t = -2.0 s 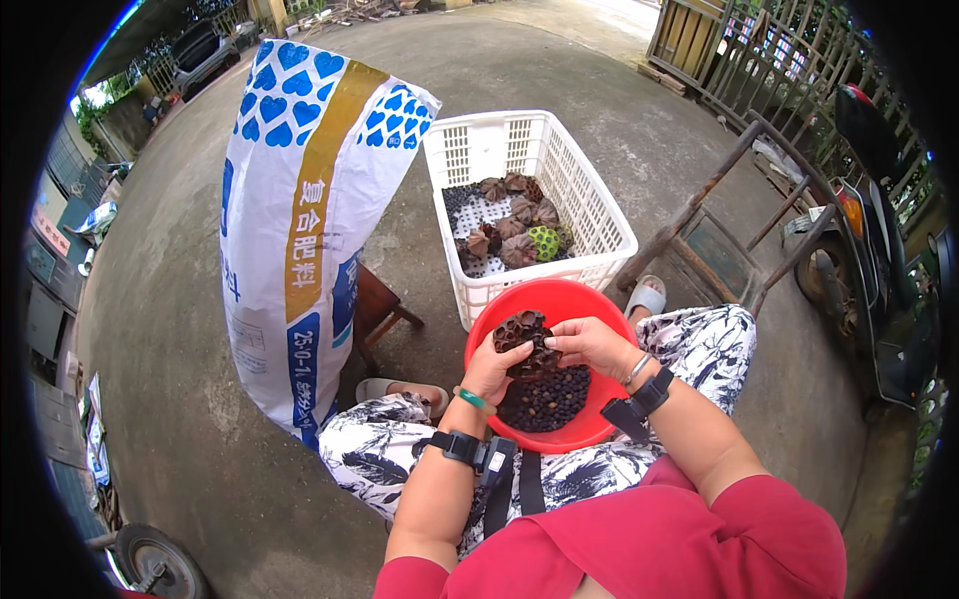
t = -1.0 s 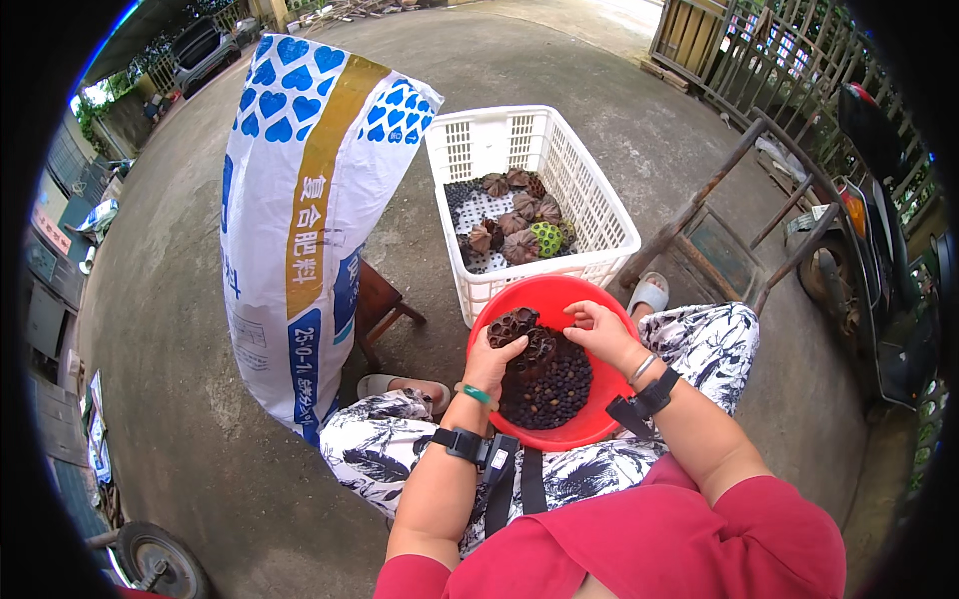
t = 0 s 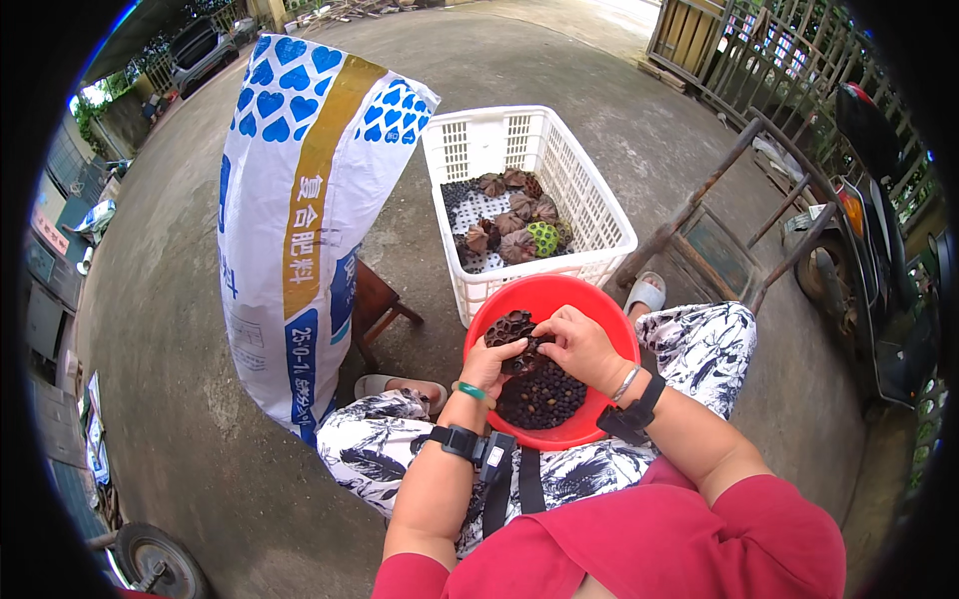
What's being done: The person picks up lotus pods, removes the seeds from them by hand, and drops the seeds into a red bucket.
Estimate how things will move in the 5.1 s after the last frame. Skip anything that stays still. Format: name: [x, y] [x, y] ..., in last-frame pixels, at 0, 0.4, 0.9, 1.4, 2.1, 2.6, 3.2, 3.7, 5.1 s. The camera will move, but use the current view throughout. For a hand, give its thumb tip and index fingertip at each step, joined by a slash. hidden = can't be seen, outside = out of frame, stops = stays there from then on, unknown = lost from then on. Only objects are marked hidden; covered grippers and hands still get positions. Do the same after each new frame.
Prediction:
torn dark brown lotus pod: [514, 337] [512, 335] [509, 325] [515, 332] [509, 328] [500, 329] [490, 332] [515, 313] hidden
left hand: [525, 341]/[523, 324] [516, 329]/[515, 315] [516, 335]/[510, 311] [517, 344]/[522, 331] [514, 337]/[513, 329] [507, 337]/[504, 324] [500, 340]/[498, 332] [517, 329]/[511, 316] [484, 274]/[486, 276]
right hand: [547, 345]/[547, 336] [561, 325]/[566, 316] [536, 347]/[529, 350] [540, 350]/[531, 348] [534, 344]/[532, 342] [543, 344]/[545, 332] [514, 354]/[513, 349] [554, 311]/[550, 308] [424, 53]/[426, 60]

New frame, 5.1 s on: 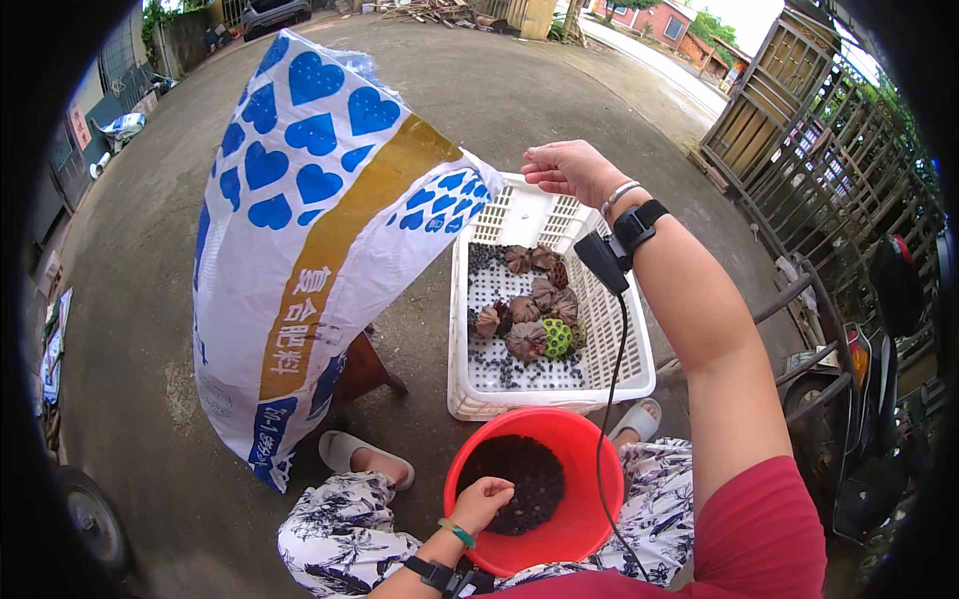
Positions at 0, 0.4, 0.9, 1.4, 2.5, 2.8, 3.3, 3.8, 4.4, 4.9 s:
large round brown lotus pod: [526, 341] [526, 341] [527, 336] [533, 322] [513, 491] [519, 501] stops
left hand: [511, 492]/[512, 488] [512, 420]/[512, 418] [510, 396]/[510, 394] [514, 440]/[514, 437] outside/[526, 580] outside outside outside outside/[562, 598] outside
right hand: [530, 155]/[528, 164] [540, 286]/[541, 288] [531, 301]/[533, 291] [548, 299]/[543, 293] outside outside outside outside outside outside/[589, 598]

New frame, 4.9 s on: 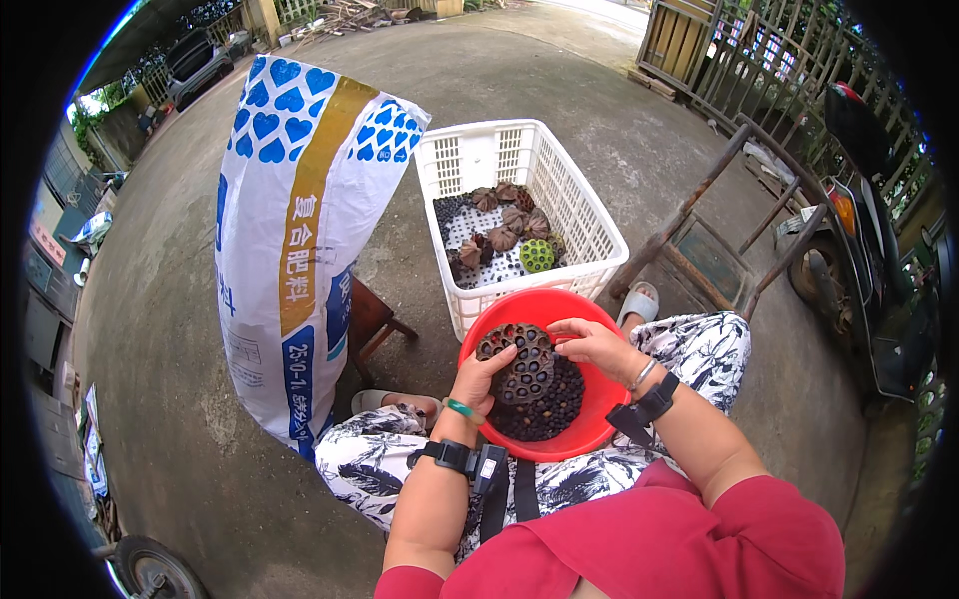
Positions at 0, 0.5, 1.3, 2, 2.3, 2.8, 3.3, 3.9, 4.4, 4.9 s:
large round brown lotus pod: [517, 362] [520, 369] [524, 369] [526, 371] [523, 369] [524, 377] [533, 376] [525, 382] [523, 386] [531, 378]
left hand: [515, 348]/[516, 334] [523, 357]/[526, 341] [528, 359]/[532, 343] [528, 362]/[533, 346] [524, 359]/[526, 343] [530, 370]/[529, 350] [536, 368]/[536, 352] [529, 374]/[531, 356] [532, 378]/[530, 363] [534, 368]/[526, 356]
right hand: [558, 342]/[550, 337] [543, 355]/[533, 351] [547, 338]/[546, 352] [553, 360]/[548, 360] [566, 334]/[555, 338] [538, 363]/[541, 365] [561, 342]/[559, 340] [537, 346]/[536, 347] [537, 363]/[535, 366] [533, 357]/[532, 357]

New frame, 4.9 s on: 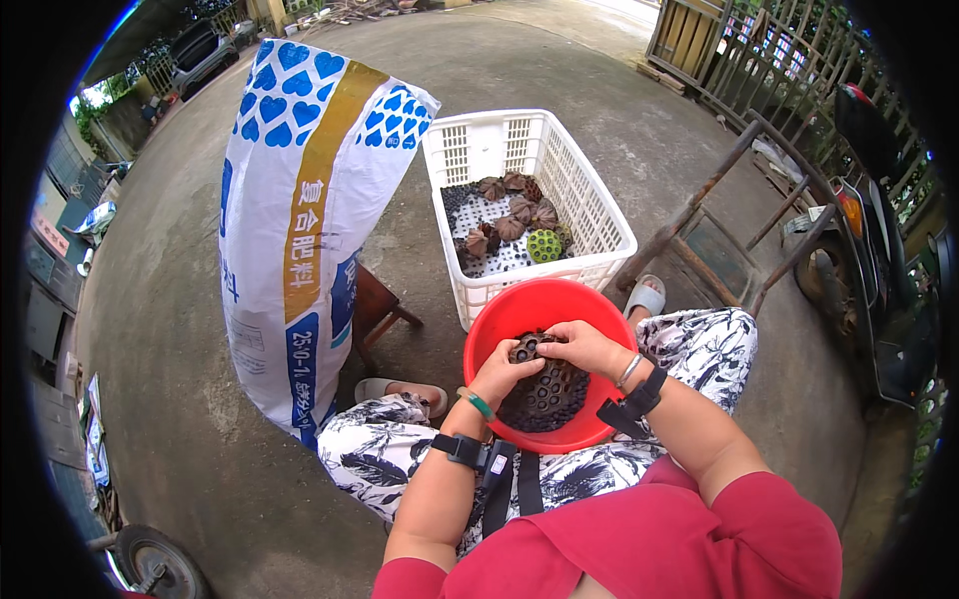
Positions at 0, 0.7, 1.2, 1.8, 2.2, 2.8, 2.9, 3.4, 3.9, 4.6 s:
right hand: [540, 348]/[539, 348] [555, 318]/[560, 313] [546, 345]/[544, 353] [543, 355]/[543, 358] [567, 328]/[567, 319] [536, 356]/[535, 358] [545, 349]/[544, 349] [549, 331]/[542, 338] [553, 334]/[537, 343] [538, 343]/[546, 348]

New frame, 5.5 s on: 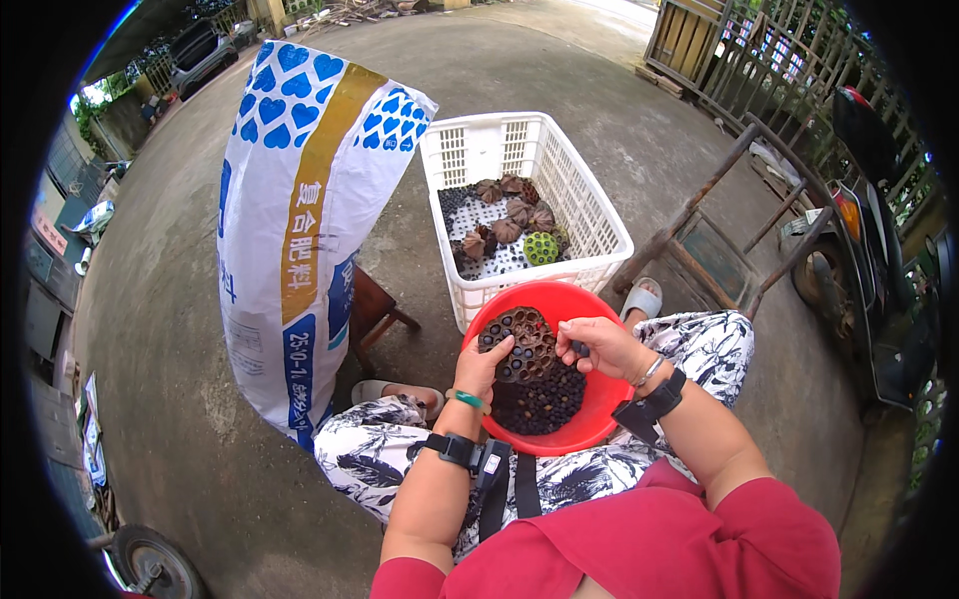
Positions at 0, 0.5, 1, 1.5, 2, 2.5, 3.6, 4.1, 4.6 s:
left hand: [514, 341]/[513, 333] [517, 343]/[521, 332] [510, 337]/[517, 340] [514, 338]/[527, 342] [517, 339]/[529, 342] [496, 328]/[503, 332] [522, 348]/[525, 345] [517, 348]/[522, 344] [510, 343]/[518, 344]
right hand: [566, 327]/[560, 340] [530, 364]/[555, 364] [537, 348]/[547, 371] [541, 355]/[553, 374] [550, 356]/[558, 373] [552, 358]/[556, 372] [538, 352]/[541, 350] [536, 345]/[537, 353] [545, 335]/[541, 343]

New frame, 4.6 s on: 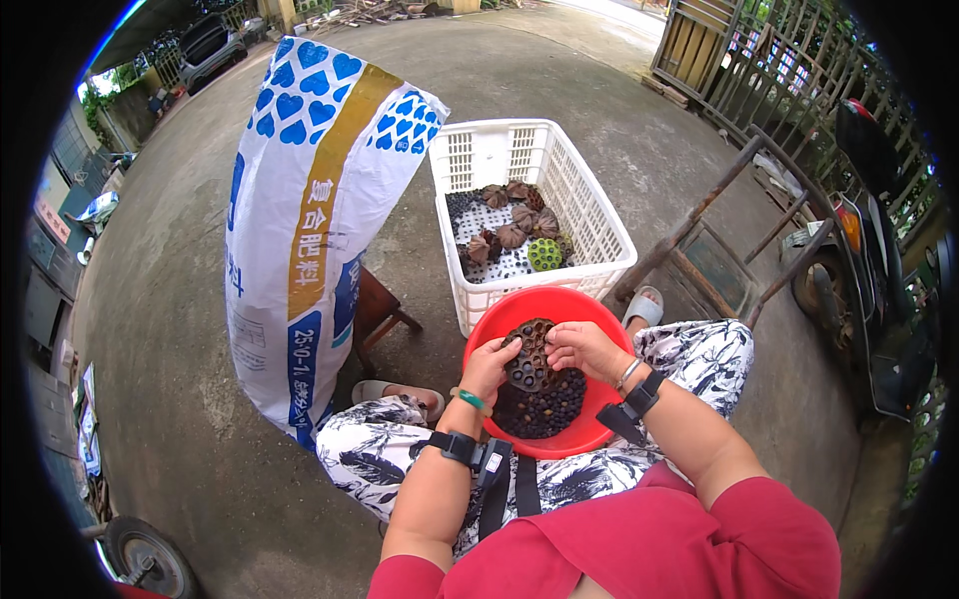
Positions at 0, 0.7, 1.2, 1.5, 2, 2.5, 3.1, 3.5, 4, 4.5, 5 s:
large round brown lotus pod: [529, 353] [539, 368] [526, 356] [525, 360] [538, 372] [547, 360] [539, 361] [535, 367] [535, 369] [534, 376] [531, 361]
left hand: [518, 340]/[527, 341] [534, 351]/[540, 342] [517, 340]/[506, 334] [523, 348]/[510, 341] [535, 354]/[530, 346] [534, 349]/[530, 338] [526, 351]/[529, 343] [530, 354]/[532, 343] [535, 355]/[534, 339] [540, 368]/[533, 356] [521, 341]/[512, 332]
right hand: [554, 332]/[550, 340] [536, 342]/[552, 360] [574, 334]/[581, 345] [545, 337]/[547, 350] [553, 345]/[554, 356] [550, 340]/[543, 336] [558, 316]/[563, 319] [541, 349]/[545, 362] [549, 335]/[548, 355] [534, 352]/[546, 368] [576, 352]/[571, 349]

